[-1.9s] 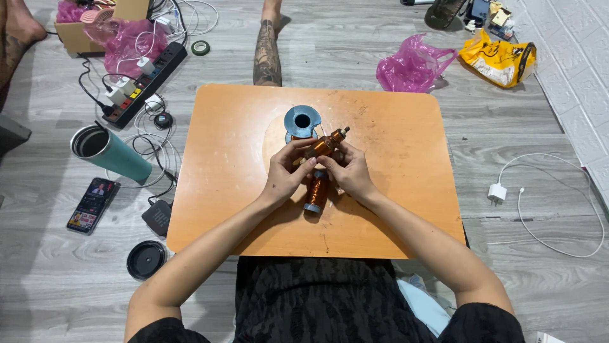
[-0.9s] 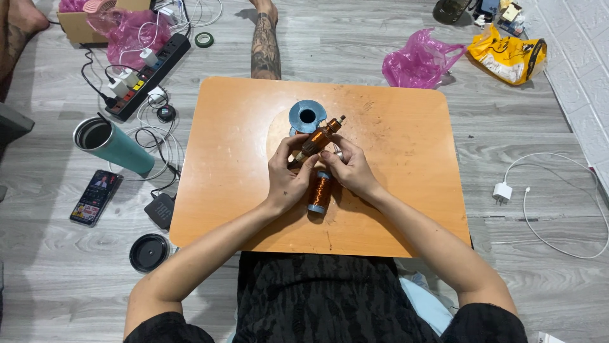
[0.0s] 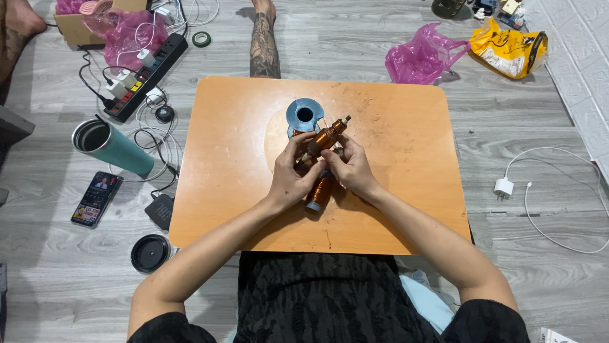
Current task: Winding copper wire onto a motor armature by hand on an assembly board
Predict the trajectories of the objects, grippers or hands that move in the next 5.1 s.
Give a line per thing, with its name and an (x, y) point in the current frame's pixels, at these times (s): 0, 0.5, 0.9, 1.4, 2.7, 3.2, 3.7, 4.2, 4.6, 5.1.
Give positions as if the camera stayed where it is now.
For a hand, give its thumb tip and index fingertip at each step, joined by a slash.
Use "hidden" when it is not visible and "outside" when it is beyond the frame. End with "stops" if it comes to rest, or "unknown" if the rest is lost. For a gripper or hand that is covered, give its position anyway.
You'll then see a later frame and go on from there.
left hand: (324, 160)/(317, 131) (319, 153)/(316, 132) (317, 152)/(317, 141) (307, 149)/(320, 149) (307, 144)/(322, 150) (309, 148)/(318, 150) (311, 151)/(320, 153) (314, 151)/(322, 155) stops
right hand: (325, 151)/(324, 135) (324, 151)/(321, 137) (322, 154)/(322, 138) (321, 157)/(317, 140) (318, 157)/(316, 136) (321, 158)/(317, 139) (320, 158)/(318, 136) (320, 156)/(318, 135) (321, 160)/(317, 140) (318, 159)/(314, 144)

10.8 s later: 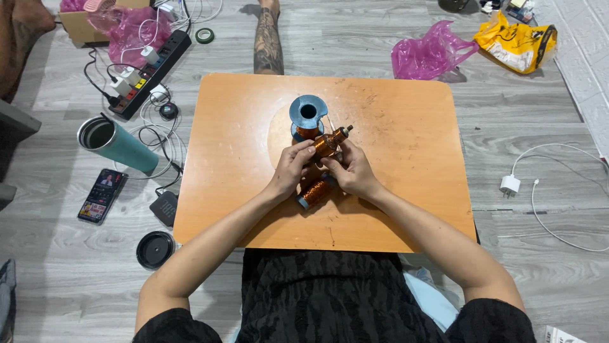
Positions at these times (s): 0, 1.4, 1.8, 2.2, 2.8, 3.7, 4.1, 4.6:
left hand: (314, 147)/(325, 151) (322, 151)/(327, 158) (318, 152)/(324, 160) (315, 148)/(321, 158) (316, 149)/(321, 157) (311, 146)/(321, 143) (313, 143)/(326, 145) (314, 146)/(322, 139)
right hand: (322, 158)/(319, 135) (319, 161)/(320, 146) (319, 159)/(323, 146) (323, 156)/(323, 140) (321, 158)/(322, 148) (325, 154)/(320, 133) (323, 154)/(321, 131) (324, 150)/(320, 127)

